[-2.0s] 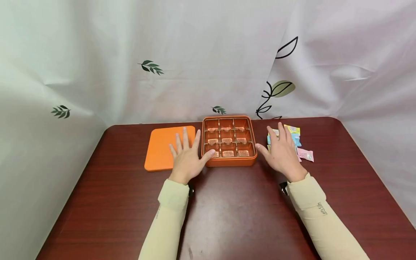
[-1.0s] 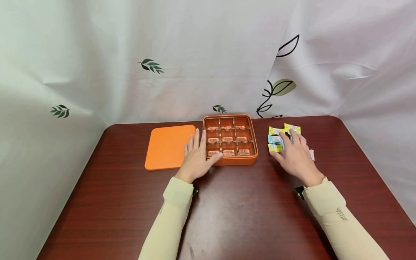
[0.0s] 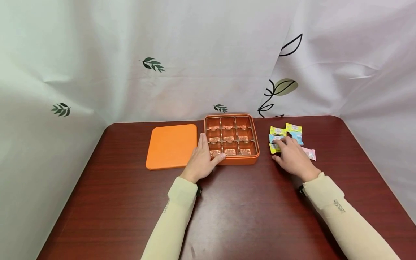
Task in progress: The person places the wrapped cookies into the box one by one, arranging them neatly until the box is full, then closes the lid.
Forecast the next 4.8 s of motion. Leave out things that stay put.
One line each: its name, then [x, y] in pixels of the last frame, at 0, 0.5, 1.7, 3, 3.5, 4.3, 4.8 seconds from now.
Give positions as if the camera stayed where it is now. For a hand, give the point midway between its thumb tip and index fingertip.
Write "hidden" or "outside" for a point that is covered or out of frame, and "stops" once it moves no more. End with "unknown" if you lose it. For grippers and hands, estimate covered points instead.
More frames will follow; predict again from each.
yellow wrapped cookie: [275, 148] [274, 149] [275, 136] [268, 132] [264, 122] [255, 118] [248, 120]
right hand: [273, 149] [271, 150] [272, 135] [270, 131] [267, 122] [255, 118] [249, 119]

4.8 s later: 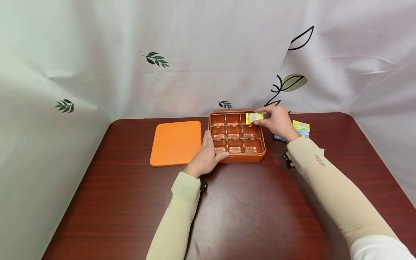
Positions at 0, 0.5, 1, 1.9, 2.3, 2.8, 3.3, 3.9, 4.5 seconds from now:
yellow wrapped cookie: [254, 118] [252, 118] [251, 119] [247, 120] [247, 120] [246, 122] [246, 121] [248, 120] [250, 120]
right hand: [254, 116] [251, 116] [250, 117] [247, 119] [245, 119] [245, 120] [245, 119] [247, 118] [261, 114]

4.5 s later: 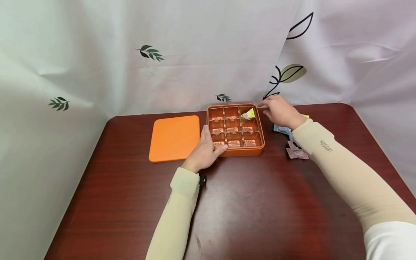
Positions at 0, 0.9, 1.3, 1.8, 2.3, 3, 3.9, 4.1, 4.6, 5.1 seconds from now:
yellow wrapped cookie: [283, 119] [283, 119] [283, 119] [283, 120] [282, 120] [282, 118] [279, 111] [278, 110] [274, 106] [269, 106]
right hand: [260, 108] [281, 113] [285, 118] [284, 120] [284, 122] [285, 119] [282, 112] [280, 110] [276, 107] [271, 106]

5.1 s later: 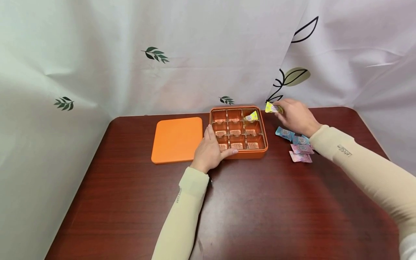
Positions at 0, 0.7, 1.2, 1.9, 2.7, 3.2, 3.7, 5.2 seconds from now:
yellow wrapped cookie: [273, 108] [263, 108] [258, 109] [252, 109] [243, 111] [240, 113] [236, 114] [233, 118]
right hand: [274, 108] [264, 108] [259, 109] [252, 109] [243, 110] [240, 112] [236, 113] [232, 119]

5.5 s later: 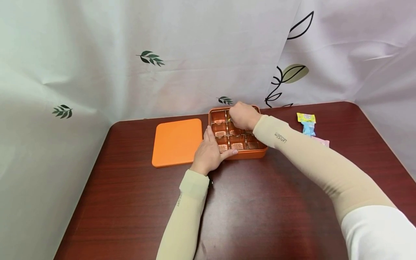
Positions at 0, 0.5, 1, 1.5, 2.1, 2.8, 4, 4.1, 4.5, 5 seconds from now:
right hand: [232, 119] [231, 119] [231, 119] [232, 116] [238, 111] [250, 108] [274, 111] [277, 112] [288, 112] [302, 113]

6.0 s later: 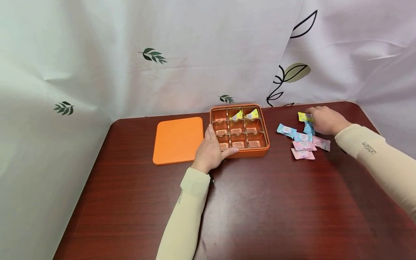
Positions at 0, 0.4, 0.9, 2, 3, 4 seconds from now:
yellow wrapped cookie: [306, 117] [306, 117] [306, 116] [307, 116] [306, 111] [299, 106]
right hand: [312, 116] [312, 116] [313, 116] [314, 116] [312, 111] [304, 105]

